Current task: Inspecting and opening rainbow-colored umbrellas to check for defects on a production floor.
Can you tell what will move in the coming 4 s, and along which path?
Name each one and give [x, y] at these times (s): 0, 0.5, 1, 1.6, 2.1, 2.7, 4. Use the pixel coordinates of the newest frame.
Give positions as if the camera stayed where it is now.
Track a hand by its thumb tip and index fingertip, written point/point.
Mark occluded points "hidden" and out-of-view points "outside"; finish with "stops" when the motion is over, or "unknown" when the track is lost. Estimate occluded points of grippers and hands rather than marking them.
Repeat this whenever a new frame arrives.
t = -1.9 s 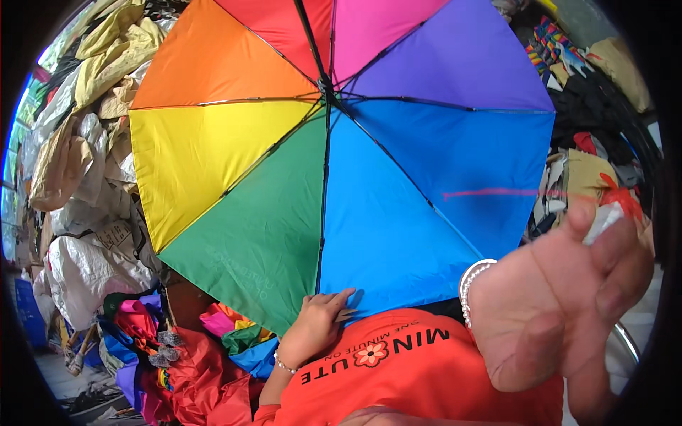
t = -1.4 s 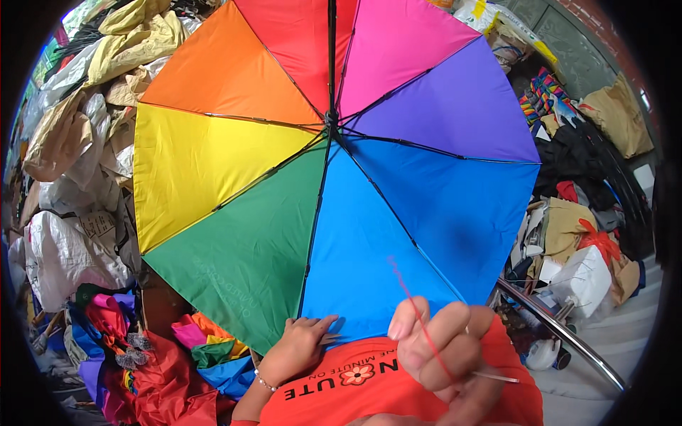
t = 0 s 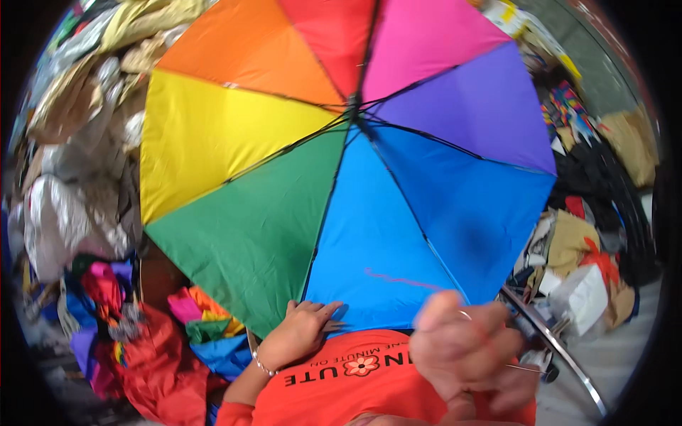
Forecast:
rainbow umbrella: [354, 115] [355, 115] [355, 119] [356, 114] outside [376, 16] [342, 123]
needle with red thread: [511, 365] [564, 338] [484, 279] hidden hidden hidden hidden
small thread snips: [335, 325] [340, 326] [340, 323] [354, 323] [238, 223] [241, 233] hidden
left hand: [328, 327]/[337, 305] [326, 328]/[341, 304] [327, 325]/[341, 302] [352, 325]/[363, 307] [239, 224]/[236, 190] [243, 242]/[242, 214] unknown
right hand: [459, 387]/[461, 399] [576, 368]/[549, 382] [394, 286]/[423, 283] [369, 49]/[367, 24] unknown

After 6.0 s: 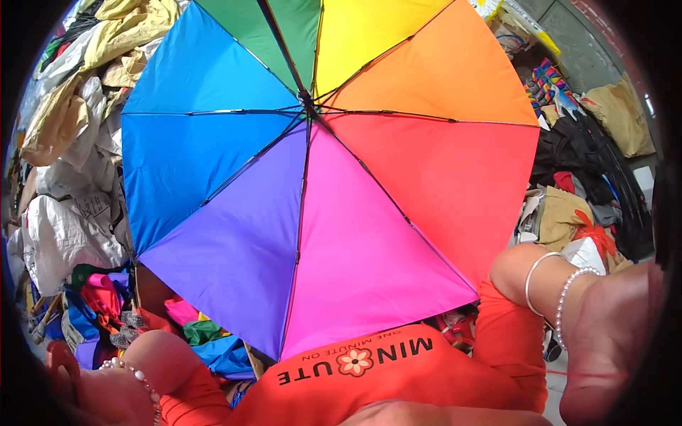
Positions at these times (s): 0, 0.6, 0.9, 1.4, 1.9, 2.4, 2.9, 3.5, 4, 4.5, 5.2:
rainbow umbrella: [312, 112] [312, 112] [312, 112] [312, 112] [325, 119] [326, 118] [321, 127] [321, 125] [321, 122] [320, 125] [323, 129]
needle with red thread: [597, 375] hidden hidden hidden hidden hidden [316, 173] [316, 189] [293, 181] [306, 187] [312, 188]
small thread snips: hidden hidden hidden hidden [292, 225] [316, 176] [288, 183] [293, 186] [272, 177] [281, 181] [284, 184]
left hand: outside outside outside [226, 288]/[240, 279] [299, 238]/[294, 228] [314, 189]/[308, 181] [306, 193]/[305, 192] [301, 193]/[304, 185] [289, 185]/[292, 188] [291, 186]/[293, 190] [296, 190]/[297, 194]

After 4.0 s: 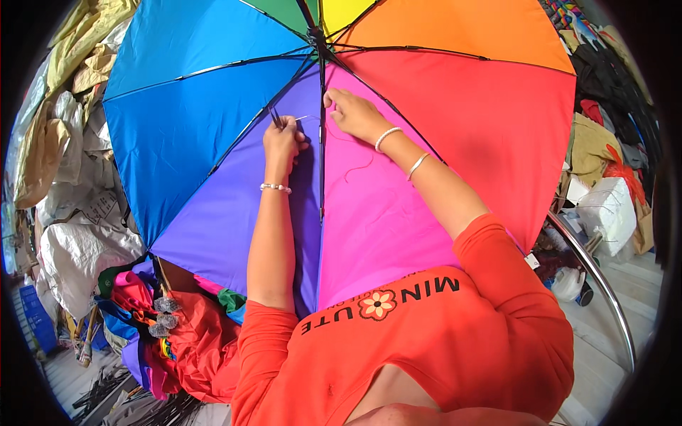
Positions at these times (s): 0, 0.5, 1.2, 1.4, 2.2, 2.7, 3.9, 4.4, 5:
needle with red thread: [302, 118] [317, 121] [325, 122] [327, 122] [313, 86] [356, 10] [322, 115] [322, 121] [327, 121]
small thread snips: [276, 118] [287, 121] [292, 123] [292, 123] [293, 120] [289, 119] [304, 122] [288, 120] [304, 125]
left hand: [298, 124]/[301, 126] [300, 124]/[303, 128] [306, 127]/[308, 131] [317, 126]/[315, 125] [306, 122]/[310, 125] [308, 123]/[309, 126] [315, 123]/[317, 123] [302, 124]/[307, 130] [314, 125]/[315, 130]
right hand: [336, 111]/[333, 108] [334, 114]/[333, 116] [335, 115]/[338, 117] [338, 120]/[340, 119] [322, 100]/[317, 95] [364, 37]/[353, 19] [336, 122]/[333, 119] [350, 116]/[345, 108] [346, 119]/[339, 112]

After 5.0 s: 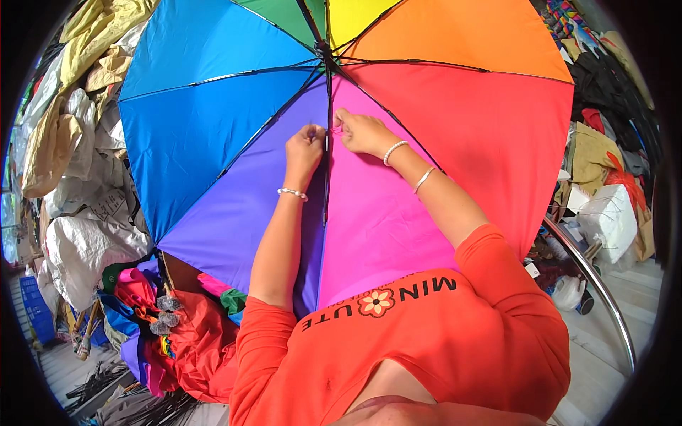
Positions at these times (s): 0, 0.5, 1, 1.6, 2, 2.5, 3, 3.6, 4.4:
needle with red thread: [332, 131] [335, 128] [335, 116] [332, 114] [343, 124] [334, 120] [331, 129] [369, 101] [347, 113]
left hand: [320, 134]/[321, 139] [333, 141]/[325, 136] stops
right hand: [350, 129]/[344, 122] [347, 125]/[346, 126] [343, 110]/[339, 113] [356, 111]/[350, 114] [360, 128]/[355, 128] [351, 123]/[353, 122] [339, 130]/[342, 127] [375, 107]/[380, 107] [353, 118]/[355, 116]

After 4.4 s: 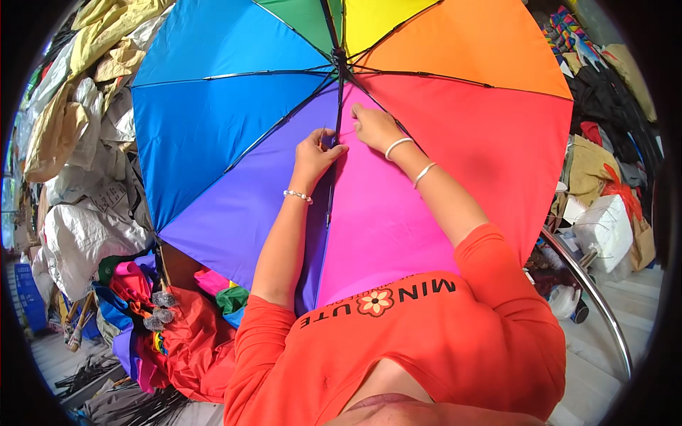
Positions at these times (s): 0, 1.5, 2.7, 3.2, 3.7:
needle with red thread: [351, 119] [339, 136] hidden [342, 116] [333, 128]
small thread snips: [322, 140] [313, 132] [337, 123] [302, 125] [298, 126]
left hand: [342, 149]/[333, 138] [328, 135]/[329, 139] [350, 129]/[339, 120] [319, 124]/[327, 126] [318, 125]/[325, 127]
right hand: [356, 125]/[359, 123] [347, 134]/[351, 134] [426, 83]/[419, 78] [360, 109]/[354, 111] [343, 131]/[341, 136]

